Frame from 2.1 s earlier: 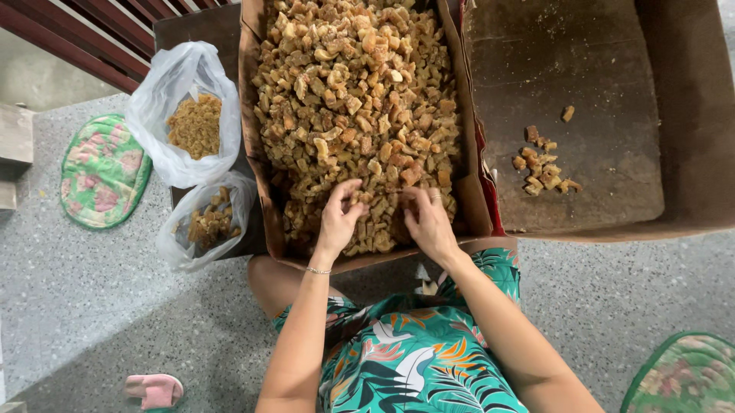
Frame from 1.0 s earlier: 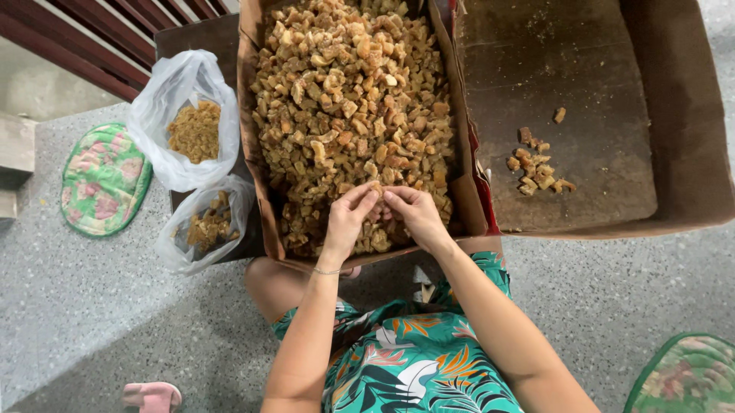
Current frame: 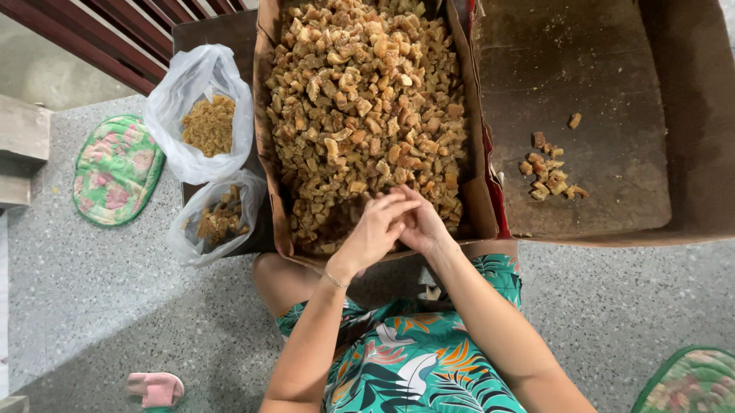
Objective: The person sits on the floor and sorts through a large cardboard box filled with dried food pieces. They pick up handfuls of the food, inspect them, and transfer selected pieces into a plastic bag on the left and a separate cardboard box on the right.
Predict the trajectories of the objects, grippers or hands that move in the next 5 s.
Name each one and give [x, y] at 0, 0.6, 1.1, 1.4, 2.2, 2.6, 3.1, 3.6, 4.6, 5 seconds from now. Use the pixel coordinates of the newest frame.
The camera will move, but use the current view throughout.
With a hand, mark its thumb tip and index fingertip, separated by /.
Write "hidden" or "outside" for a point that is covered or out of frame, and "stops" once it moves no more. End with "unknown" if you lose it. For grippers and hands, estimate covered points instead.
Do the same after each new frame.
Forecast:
first handful of dried food pieces: hidden [449, 197] [413, 185] [413, 180] [409, 183] [404, 190] [395, 196] [400, 193] stops
golden dried food piece: hidden hidden hidden hidden hidden hidden [380, 210] [368, 207] [203, 205] hidden
left hand: [399, 220]/[413, 204] [402, 176]/[401, 152] [404, 161]/[403, 151] [385, 161]/[388, 150] [408, 190]/[410, 167] [401, 189]/[402, 164] [383, 169]/[398, 170] [352, 163]/[374, 176] [214, 206]/[195, 192] [208, 199]/[197, 188]
right hand: [408, 186]/[396, 191] [464, 168]/[445, 174] [432, 156]/[409, 158] [431, 156]/[407, 153] [426, 158]/[395, 159] [415, 166]/[395, 159] [407, 169]/[385, 169] [407, 171]/[395, 171] [402, 179]/[396, 177] [408, 176]/[402, 179]

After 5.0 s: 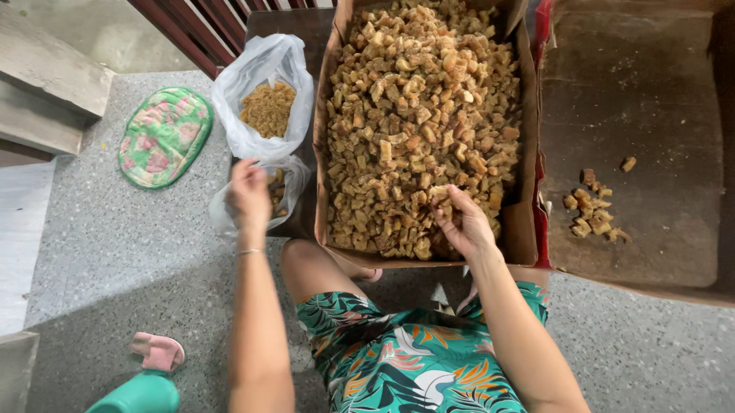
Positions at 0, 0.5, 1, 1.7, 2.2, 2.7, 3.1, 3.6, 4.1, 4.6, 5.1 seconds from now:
first handful of dried food pieces: [443, 204] [438, 208] [454, 202] [556, 195] [637, 189] stops
pale dried food piece: hidden hidden hidden hidden [428, 190] [269, 183] hidden hidden hidden hidden hidden
left hand: [260, 172]/[252, 160] [434, 183]/[436, 182] [456, 199]/[461, 183] [428, 205]/[419, 177] [417, 197]/[427, 179] [279, 189]/[263, 182] [264, 198]/[256, 185] [301, 185]/[302, 182] [268, 193]/[265, 163] [273, 193]/[271, 173] [420, 163]/[407, 124]
right hand: [455, 186]/[449, 187] [454, 187]/[445, 187] [477, 179]/[454, 176] [633, 171]/[648, 167] [463, 211]/[465, 196] [465, 214]/[467, 200] [465, 217]/[466, 202] [463, 218]/[465, 204] [464, 220]/[465, 204] [467, 218]/[468, 204] [470, 213]/[472, 202]

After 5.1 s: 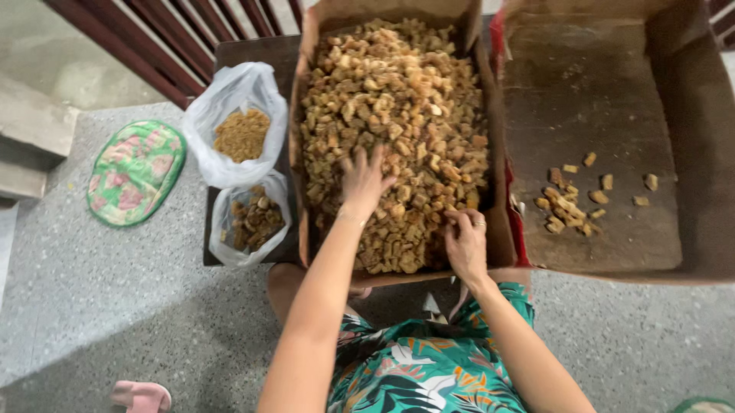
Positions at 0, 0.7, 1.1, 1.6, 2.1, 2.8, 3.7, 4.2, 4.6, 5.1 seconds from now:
second handful of dried food pieces: hidden [420, 194] [424, 199] [428, 201] [407, 204] [416, 204] [591, 206] stops
left hand: [397, 180]/[381, 144] [430, 175]/[431, 167] [415, 192]/[418, 185] [411, 202]/[409, 194] [399, 182]/[406, 170] [392, 174]/[402, 166] [422, 125]/[427, 117] [433, 112]/[434, 97] [290, 175]/[295, 177] [260, 202]/[251, 191]
right hand: [449, 224]/[450, 214] [453, 174]/[416, 173] [449, 186]/[427, 171] [451, 183]/[438, 168] [447, 179]/[415, 174] [445, 179]/[421, 175] [434, 211]/[447, 185] [428, 214]/[440, 185] [432, 217]/[444, 190] [430, 220]/[442, 192]

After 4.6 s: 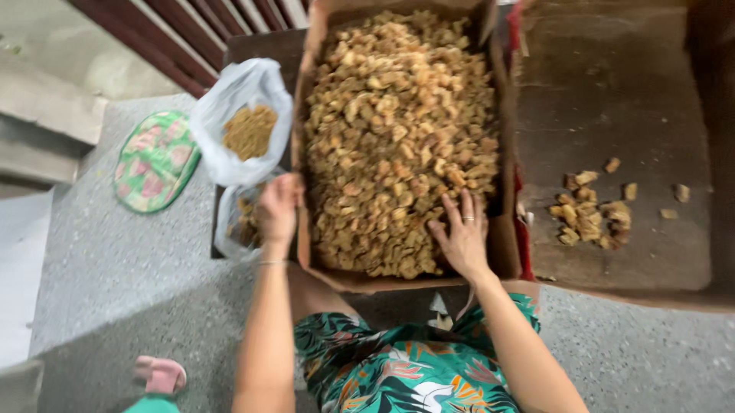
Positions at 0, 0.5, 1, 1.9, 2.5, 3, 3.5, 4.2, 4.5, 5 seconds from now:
third handful of dried food pieces: hidden hidden hidden hidden hidden [418, 202] [412, 204] [398, 204] [401, 212] [417, 211]
left hand: [287, 180]/[294, 181] [259, 205]/[250, 194] [391, 143]/[394, 125] [389, 187]/[389, 171] [385, 192]/[384, 177] [391, 185]/[395, 172] [389, 176]/[411, 184] [387, 193]/[396, 191] [404, 210]/[407, 194] [395, 204]/[404, 192]
right hand: [432, 225]/[446, 197] [430, 228]/[444, 199] [428, 228]/[443, 198] [434, 227]/[446, 209] [456, 213]/[456, 207] [453, 188]/[415, 181] [452, 186]/[413, 180] [407, 204]/[402, 190] [412, 202]/[402, 190] [429, 199]/[407, 188]

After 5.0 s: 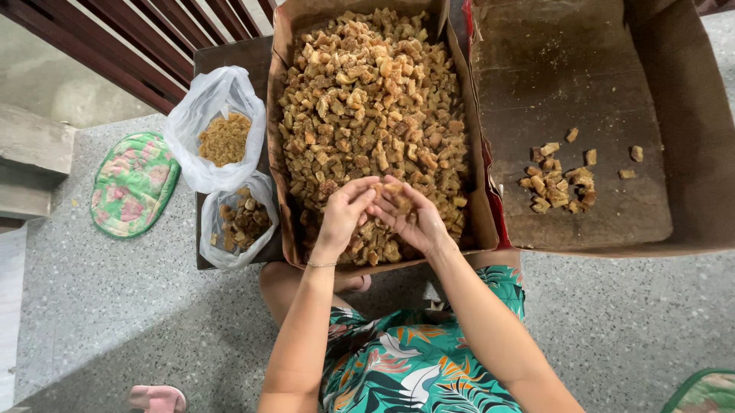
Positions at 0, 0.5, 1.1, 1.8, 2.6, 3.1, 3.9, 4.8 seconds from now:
third handful of dried food pieces: [396, 197] [399, 199] [402, 203] [435, 204] [397, 205] [396, 199] [450, 199] [400, 196]
left hand: [373, 193]/[381, 180] [353, 189]/[360, 168] [391, 197]/[401, 180] [368, 209]/[370, 196] [380, 195]/[380, 189] [381, 198]/[381, 192] [387, 217]/[386, 189] [388, 193]/[394, 175]
right hand: [407, 184]/[385, 176] [431, 177]/[396, 173] [424, 176]/[390, 177] [447, 186]/[435, 174] [392, 191]/[387, 182] [392, 193]/[390, 188] [465, 178]/[453, 174] [416, 176]/[393, 166]

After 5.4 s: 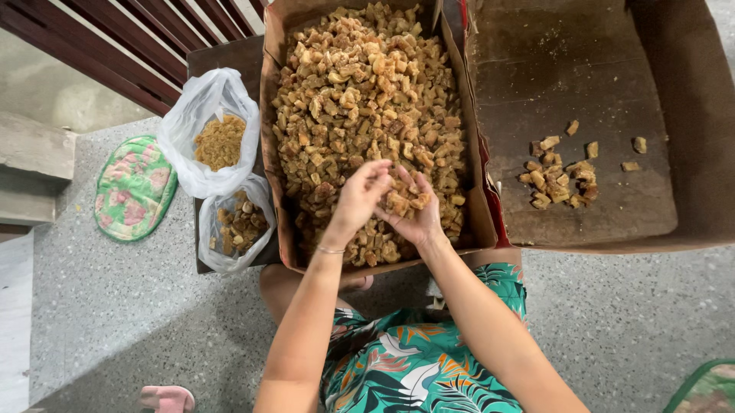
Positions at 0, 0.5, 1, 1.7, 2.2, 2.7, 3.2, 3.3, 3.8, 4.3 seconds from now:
third handful of dried food pieces: [403, 198] [402, 206] [513, 170] [563, 169] stops
fourth handful of dried food pieces: hidden hidden hidden hidden [382, 182] [392, 198] [397, 204] [396, 202] [401, 200] [391, 204]
left hand: [388, 179]/[392, 163] [381, 185]/[386, 167] [376, 204]/[374, 184] [423, 229]/[429, 198] [377, 173]/[383, 161] [367, 176]/[376, 162] [383, 191]/[385, 167] [384, 188]/[387, 169] [393, 211]/[385, 198] [375, 202]/[381, 182]
right hand: [422, 175]/[396, 169] [415, 181]/[393, 174] [530, 149]/[513, 145] [504, 151]/[511, 143] [417, 173]/[401, 169] [413, 168]/[382, 167] [420, 179]/[391, 170] [419, 180]/[392, 170] [431, 177]/[393, 169] [408, 188]/[393, 181]

